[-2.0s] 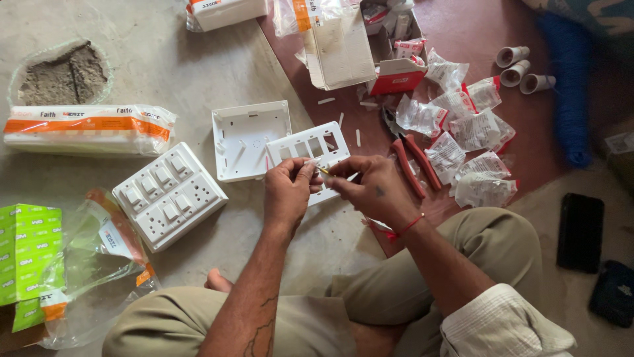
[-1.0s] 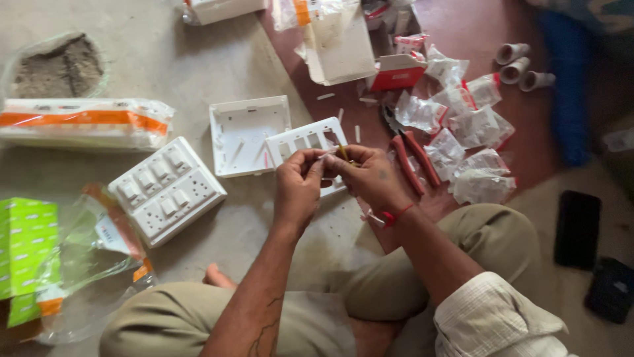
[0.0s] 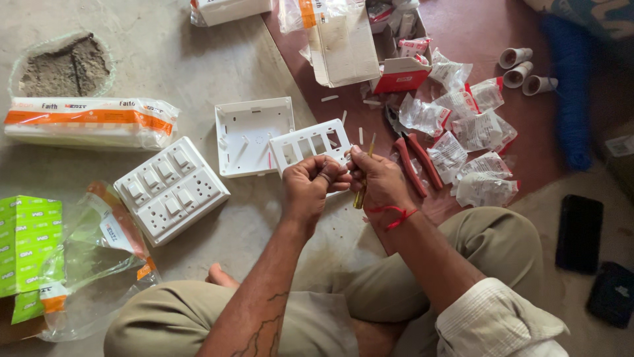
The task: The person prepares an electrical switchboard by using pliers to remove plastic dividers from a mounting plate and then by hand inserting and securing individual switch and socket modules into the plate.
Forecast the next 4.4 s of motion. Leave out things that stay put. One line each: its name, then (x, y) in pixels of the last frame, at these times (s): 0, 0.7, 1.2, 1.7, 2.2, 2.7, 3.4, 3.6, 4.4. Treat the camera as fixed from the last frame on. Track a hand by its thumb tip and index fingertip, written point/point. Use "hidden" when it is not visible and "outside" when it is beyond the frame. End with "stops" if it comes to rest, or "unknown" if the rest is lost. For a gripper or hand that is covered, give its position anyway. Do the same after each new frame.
yellow tester screwdriver: (365, 174) (363, 159) (361, 159) (367, 154) (358, 158) (350, 163) (359, 159) (364, 156) (368, 157)
small clear screw packet: (346, 161) (339, 174) (334, 169) (337, 168) (334, 172) hidden hidden hidden hidden
left hand: (336, 162)/(342, 168) (334, 181)/(345, 177) (324, 163)/(337, 167) (323, 164)/(334, 166) (325, 173)/(329, 162) (330, 179)/(338, 172) (333, 167)/(338, 172) (329, 162)/(336, 168) (329, 159)/(334, 166)
right hand: (357, 150)/(350, 157) (345, 167)/(343, 166) (343, 173)/(339, 167) (347, 167)/(346, 160) (351, 171)/(349, 157) (344, 170)/(349, 166) (348, 176)/(351, 176) (342, 167)/(340, 164) (341, 162)/(340, 156)

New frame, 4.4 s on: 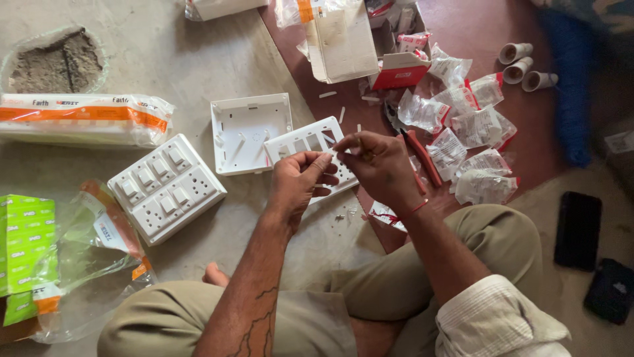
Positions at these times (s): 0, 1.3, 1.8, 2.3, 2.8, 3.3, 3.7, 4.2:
yellow tester screwdriver: (366, 153) (353, 151) stops

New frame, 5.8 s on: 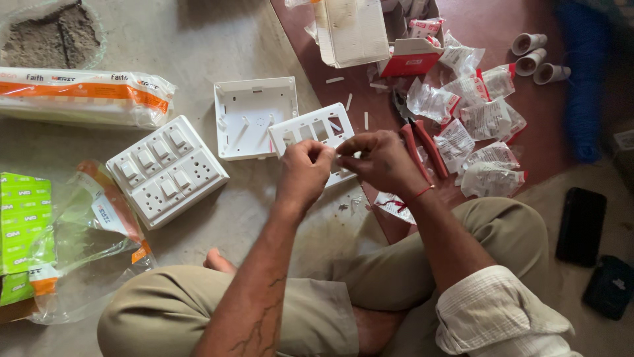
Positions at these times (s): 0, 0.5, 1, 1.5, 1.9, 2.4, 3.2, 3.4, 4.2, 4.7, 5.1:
white switchboard mounting plate: (314, 145) (301, 148) (268, 108) (282, 119) (295, 124) (308, 127) (322, 122) (321, 126) (295, 126) (295, 126) (302, 123)
yellow tester screwdriver: (368, 146) (363, 151) (359, 155) (364, 150) (370, 144) (365, 136) (381, 150) (382, 151) (367, 148) (355, 145) (362, 156)
left hand: (326, 149)/(326, 154) (265, 136)/(262, 142) (201, 121)/(210, 124) (219, 119)/(225, 125) (246, 113)/(243, 118) (267, 109)/(262, 114) (337, 142)/(333, 141) (355, 159)/(355, 148) (330, 132)/(324, 131) (325, 131)/(323, 134) (327, 135)/(326, 136)
right hand: (339, 161)/(339, 153) (347, 151)/(354, 166) (348, 172)/(357, 172) (354, 154)/(362, 157) (346, 136)/(341, 137) (339, 136)/(339, 136) (365, 117)/(360, 135) (367, 119)/(364, 136) (340, 143)/(337, 127) (334, 143)/(335, 133) (335, 141)/(337, 133)

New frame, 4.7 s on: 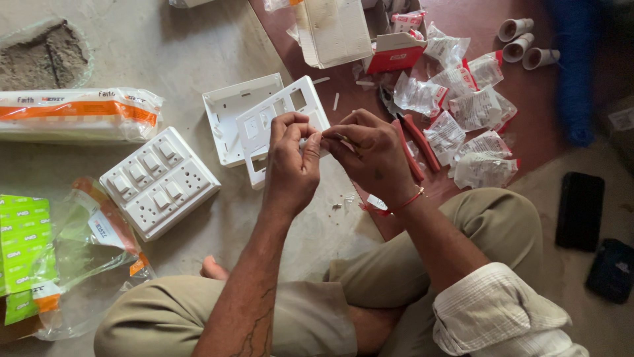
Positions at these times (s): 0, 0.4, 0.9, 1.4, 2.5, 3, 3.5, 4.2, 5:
white switchboard mounting plate: (283, 130) (289, 127) (306, 129) (304, 114) (333, 150) stops
yellow tester screwdriver: (348, 145) (355, 155) (364, 166) (373, 131) (377, 129) (377, 132) (379, 127) (377, 129) (370, 131)
left hand: (316, 132)/(315, 136) (318, 136)/(318, 137) (318, 148)/(308, 111) (293, 138)/(293, 109) (319, 152)/(317, 145) stops
right hand: (326, 143)/(326, 134) (327, 142)/(328, 134) (363, 120)/(358, 125) (333, 138)/(341, 130) (336, 131)/(344, 120) (336, 129)/(351, 123) (337, 130)/(355, 126) (336, 131)/(356, 131) (336, 132)/(337, 126)

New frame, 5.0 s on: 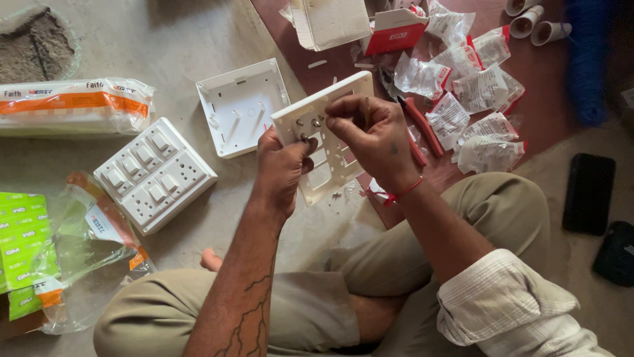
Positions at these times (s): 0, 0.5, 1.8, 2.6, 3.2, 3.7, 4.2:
white switchboard mounting plate: (328, 136) (321, 133) (315, 130) stops
yellow tester screwdriver: (367, 117) hidden hidden hidden hidden hidden (354, 120)
left hand: (313, 141)/(312, 129) (312, 141)/(308, 124) (303, 139)/(302, 126) (301, 140)/(300, 128) (301, 138)/(299, 125) (299, 139)/(297, 123) (307, 137)/(304, 114)
right hand: (331, 119)/(332, 113) (334, 129)/(323, 110) (301, 152)/(314, 109) (295, 159)/(309, 108) (296, 162)/(309, 103) (294, 166)/(306, 105) (324, 122)/(327, 117)

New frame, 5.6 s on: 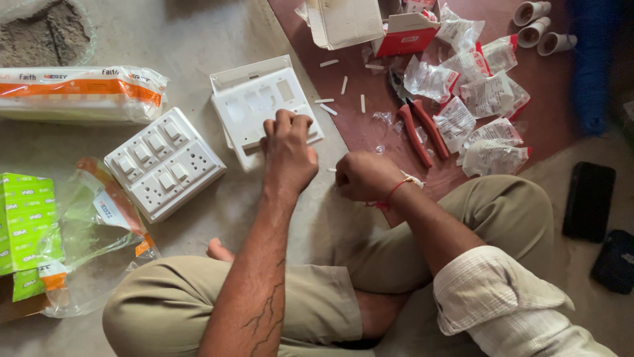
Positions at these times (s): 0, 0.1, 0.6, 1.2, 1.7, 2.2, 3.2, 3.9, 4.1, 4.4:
yellow tester screwdriver: (337, 171) (339, 166) (361, 129) (363, 121) (364, 118) (369, 121) (370, 120) (369, 120) (372, 124) (366, 122)
small metal screw: hidden hidden (335, 136) (331, 122) stops
left hand: (306, 150)/(308, 125) (304, 149)/(306, 125) (332, 128)/(331, 139) (327, 121)/(332, 129) stops
right hand: (348, 189)/(348, 184) (345, 187)/(346, 182) (337, 142)/(342, 138) (334, 128)/(331, 123) (340, 126)/(335, 118) (340, 128)/(338, 118) (336, 125)/(334, 122) (336, 127)/(332, 126) (341, 126)/(337, 117) (335, 125)/(331, 126)

